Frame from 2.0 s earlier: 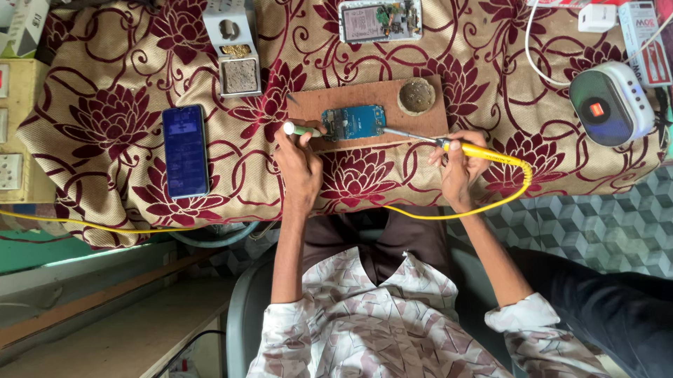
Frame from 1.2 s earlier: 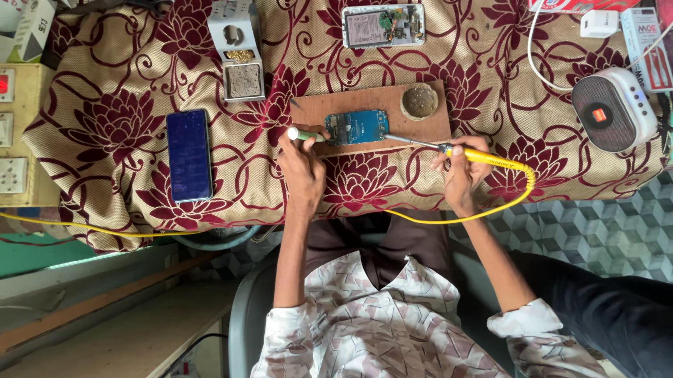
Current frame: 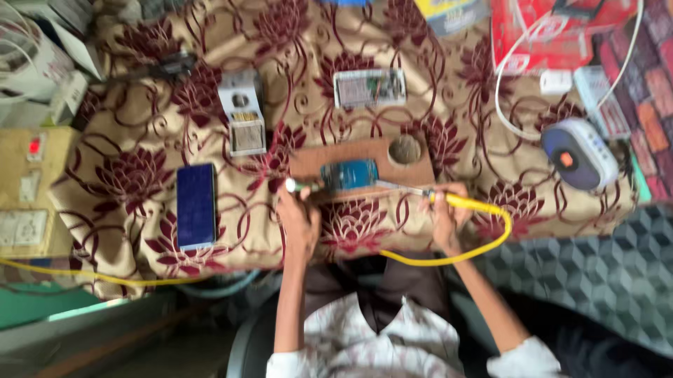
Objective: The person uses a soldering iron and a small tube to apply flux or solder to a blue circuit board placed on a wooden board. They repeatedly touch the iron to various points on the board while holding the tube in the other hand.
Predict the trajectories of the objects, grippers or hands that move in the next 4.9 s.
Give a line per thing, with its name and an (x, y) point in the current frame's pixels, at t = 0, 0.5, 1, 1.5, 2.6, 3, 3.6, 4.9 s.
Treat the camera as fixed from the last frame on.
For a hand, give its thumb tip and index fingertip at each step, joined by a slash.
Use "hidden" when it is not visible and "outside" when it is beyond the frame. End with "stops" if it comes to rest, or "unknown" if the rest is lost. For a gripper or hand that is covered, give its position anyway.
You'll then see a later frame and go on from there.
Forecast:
small green tube tool with white cap: (300, 187) (300, 187) (309, 193) (313, 198) (346, 182) (337, 169) (334, 204) (273, 157)
blue circuit board: (349, 174) (349, 174) (349, 174) (349, 174) (360, 183) (344, 181) (337, 179) (337, 181)
left hand: (306, 205)/(296, 189) (303, 195)/(301, 185) (314, 194)/(304, 187) (316, 195)/(310, 189) (335, 193)/(350, 176) (327, 180)/(332, 167) (333, 220)/(337, 202) (276, 168)/(275, 158)

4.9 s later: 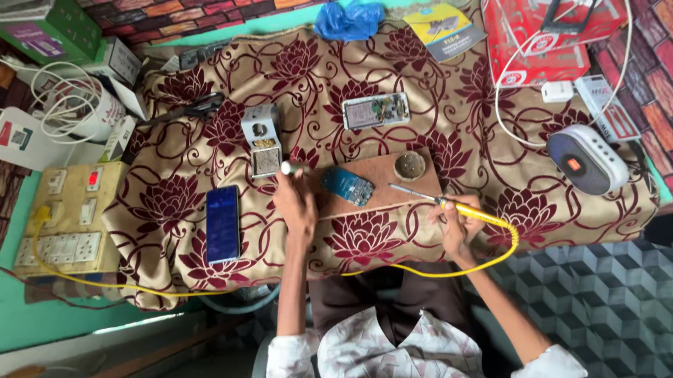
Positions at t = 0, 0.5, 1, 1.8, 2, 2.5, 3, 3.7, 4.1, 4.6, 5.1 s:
yellow soldering iron: (448, 204) (450, 207) (449, 205) (447, 201) (444, 207) (463, 204) (457, 208) (448, 205) (443, 208) (444, 207) (442, 202)
small green tube tool with white cap: (292, 168) (309, 193) (320, 186) (324, 190) (331, 200) (339, 198) (330, 192) (329, 196) (335, 203) (334, 200) (328, 192)
blue circuit board: (348, 186) (367, 194) (362, 187) stops
left hand: (295, 178)/(294, 169) (312, 196)/(312, 193) (321, 192)/(319, 188) (322, 198)/(326, 187) (329, 205)/(331, 189) (337, 214)/(334, 197) (328, 204)/(326, 194) (325, 204)/(325, 191) (329, 201)/(331, 193) (326, 200)/(331, 191) (324, 198)/(326, 191)

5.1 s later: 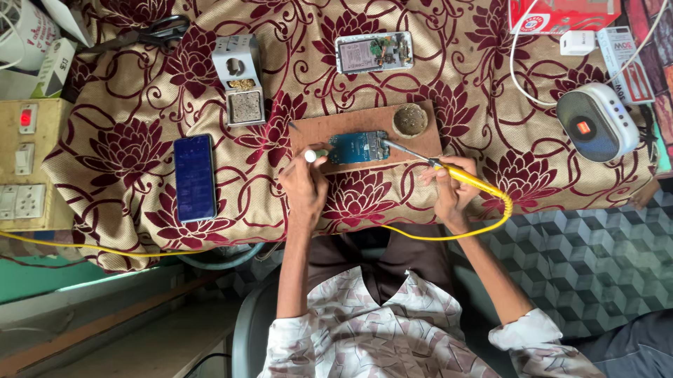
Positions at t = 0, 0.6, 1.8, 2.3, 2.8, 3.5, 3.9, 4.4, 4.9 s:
yellow soldering iron: (443, 166) (443, 169) (430, 179) (425, 182) (423, 181) (449, 170) stops
small green tube tool with white cap: (317, 154) (325, 163) (327, 165) (329, 165) (333, 169) (326, 160) stops
right hand: (441, 168)/(445, 159) (443, 171)/(446, 162) (422, 181)/(435, 177) (416, 181)/(432, 181) (416, 180)/(430, 181) (450, 167)/(450, 163) (451, 167)/(455, 170) stops

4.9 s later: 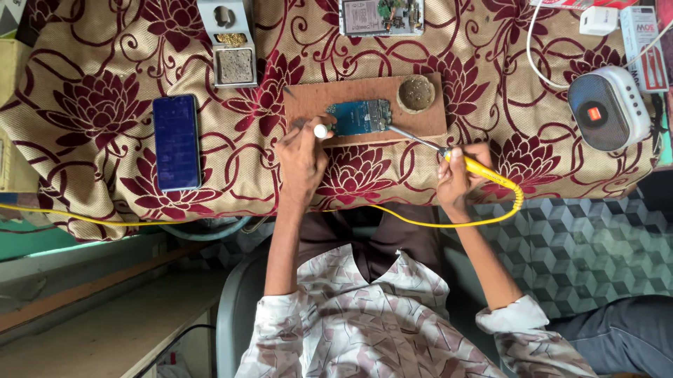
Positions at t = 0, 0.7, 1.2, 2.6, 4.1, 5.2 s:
yellow soldering iron: (452, 155) (457, 141) (462, 132) (461, 133) (465, 142) (461, 139)
right hand: (457, 149)/(458, 155) (450, 147)/(462, 135) (464, 130)/(459, 125) (467, 129)/(459, 128) (475, 139)/(468, 139) (470, 136)/(462, 135)

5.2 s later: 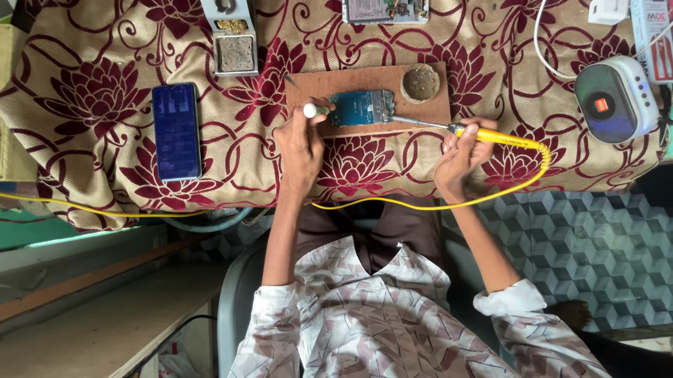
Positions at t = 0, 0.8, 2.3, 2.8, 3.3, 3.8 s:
yellow soldering iron: (465, 130) (463, 127) (463, 128) (462, 130) (447, 139) (430, 152)
right hand: (474, 127)/(466, 127) (472, 124)/(465, 120) (466, 129)/(464, 122) (464, 130)/(462, 121) (442, 140)/(451, 132) (423, 147)/(438, 152)

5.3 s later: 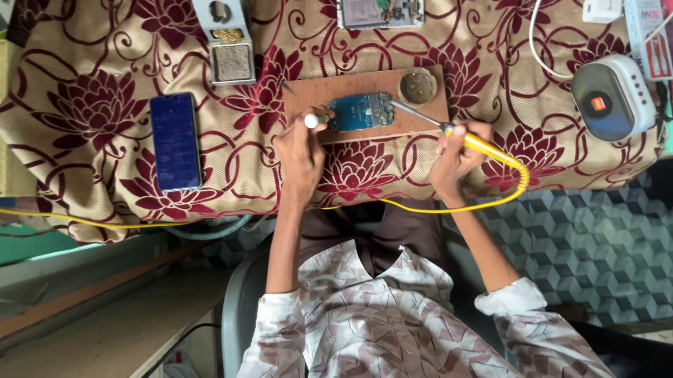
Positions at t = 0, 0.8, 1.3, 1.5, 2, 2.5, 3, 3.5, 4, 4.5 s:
yellow soldering iron: (456, 133) (451, 131) (452, 133) (453, 132) (454, 137) (451, 137) (448, 141) (449, 142) (445, 143) (440, 142)
right hand: (460, 128)/(458, 130) (446, 133)/(455, 123) (453, 139)/(454, 128) (449, 136)/(458, 126) (466, 141)/(461, 129) (454, 136)/(454, 134) (454, 137)/(454, 134) (455, 139)/(455, 137) (447, 143)/(450, 137) (435, 145)/(446, 134)

